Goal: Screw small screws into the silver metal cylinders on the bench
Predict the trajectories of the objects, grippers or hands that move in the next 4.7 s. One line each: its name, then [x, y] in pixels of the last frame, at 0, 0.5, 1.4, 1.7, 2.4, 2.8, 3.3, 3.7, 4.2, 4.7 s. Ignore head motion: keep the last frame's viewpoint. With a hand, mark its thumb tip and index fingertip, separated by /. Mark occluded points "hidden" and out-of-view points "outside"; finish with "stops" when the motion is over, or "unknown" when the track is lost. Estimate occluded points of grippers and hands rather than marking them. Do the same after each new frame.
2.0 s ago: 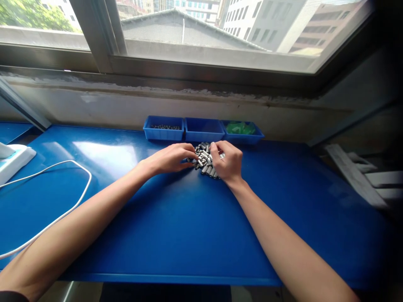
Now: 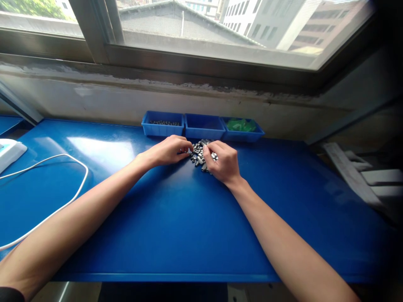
left hand: [189, 154]/[194, 154] [188, 145]/[190, 145] [193, 162]/[199, 159] [191, 157]/[195, 157] [194, 152]/[199, 151] [197, 147]/[190, 147] [176, 116]/[173, 109] [196, 152]/[199, 150] [190, 154]/[194, 157] [202, 146]/[196, 148]

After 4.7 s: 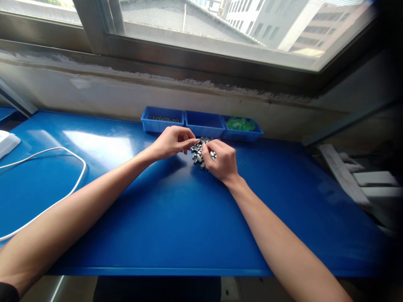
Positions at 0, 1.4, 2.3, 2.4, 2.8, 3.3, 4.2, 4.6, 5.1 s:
left hand: [202, 143]/[196, 146] [192, 138]/[195, 137] [200, 146]/[196, 145] [201, 145]/[196, 144] [180, 117]/[176, 114] [194, 140]/[197, 138] [198, 149]/[202, 148] [177, 114]/[173, 111] [178, 116]/[179, 113]
right hand: [204, 146]/[203, 153] [209, 141]/[208, 151] stops

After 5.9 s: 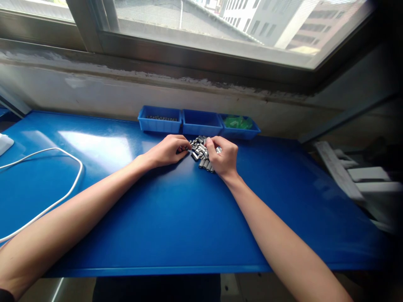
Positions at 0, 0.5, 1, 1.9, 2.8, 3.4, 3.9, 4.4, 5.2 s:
small dark screw: [190, 148] [193, 144] [161, 111] hidden hidden hidden hidden hidden hidden
left hand: [187, 151]/[192, 151] [195, 146]/[195, 143] [168, 112]/[163, 106] [191, 151]/[197, 146] [194, 153]/[193, 150] [196, 148]/[198, 143] [199, 159]/[204, 156] [196, 156]/[200, 154] [196, 152]/[201, 145]
right hand: [208, 139]/[205, 148] [208, 139]/[205, 148] [208, 139]/[205, 148] [208, 138]/[205, 148] [206, 138]/[204, 145] [210, 119]/[211, 121] [212, 139]/[210, 142] [204, 156]/[202, 158] [209, 143]/[205, 142]

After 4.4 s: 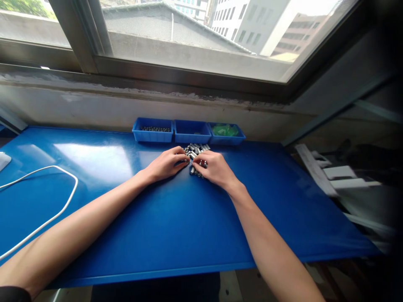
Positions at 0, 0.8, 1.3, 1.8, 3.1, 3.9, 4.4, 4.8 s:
left hand: [187, 163]/[192, 161] [188, 160]/[192, 153] [188, 161]/[193, 152] [188, 162]/[191, 149] [181, 160]/[183, 156] [179, 157]/[179, 154] [177, 158]/[179, 159] [179, 151]/[178, 151]
right hand: [195, 163]/[193, 165] [199, 151]/[196, 150] [197, 152]/[195, 152] [203, 133]/[202, 132] [192, 158]/[187, 157] [193, 140]/[192, 136] [192, 139]/[186, 135] [189, 153]/[184, 151]

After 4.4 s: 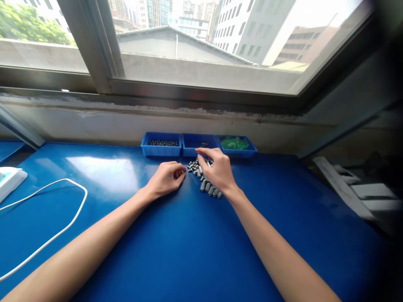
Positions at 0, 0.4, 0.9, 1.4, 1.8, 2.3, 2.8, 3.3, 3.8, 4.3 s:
pile of silver cylinders and screws: [204, 179] [204, 179] [204, 179] [204, 179] [204, 179] [202, 183] [197, 182] stops
left hand: [185, 174]/[187, 175] [187, 167]/[186, 166] [180, 153]/[177, 151] [177, 150]/[178, 147] [198, 181]/[199, 163] [181, 170]/[185, 167] [176, 163]/[178, 152] [174, 161]/[177, 145] [170, 167]/[175, 166] [186, 169]/[184, 163]
right hand: [200, 154]/[194, 150] [198, 169]/[192, 167] [198, 169]/[192, 167] [222, 158]/[219, 159] [211, 159]/[208, 159] [196, 165]/[195, 159] [188, 166]/[186, 159] [201, 159]/[197, 156] [204, 161]/[200, 160] [197, 167]/[194, 165]

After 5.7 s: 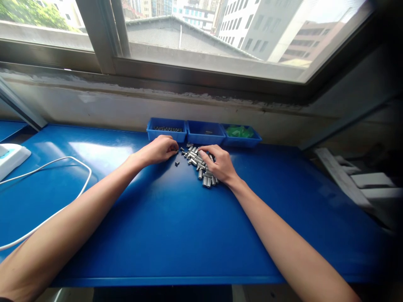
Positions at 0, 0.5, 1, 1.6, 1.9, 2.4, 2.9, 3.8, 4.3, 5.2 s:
left hand: [176, 151]/[179, 151] [182, 156]/[183, 153] [186, 146]/[184, 139] [182, 140]/[185, 137] [180, 152]/[186, 153] [188, 144]/[187, 144] [187, 137]/[184, 136] [175, 157]/[174, 156] [186, 154]/[188, 151] [181, 129]/[179, 120]

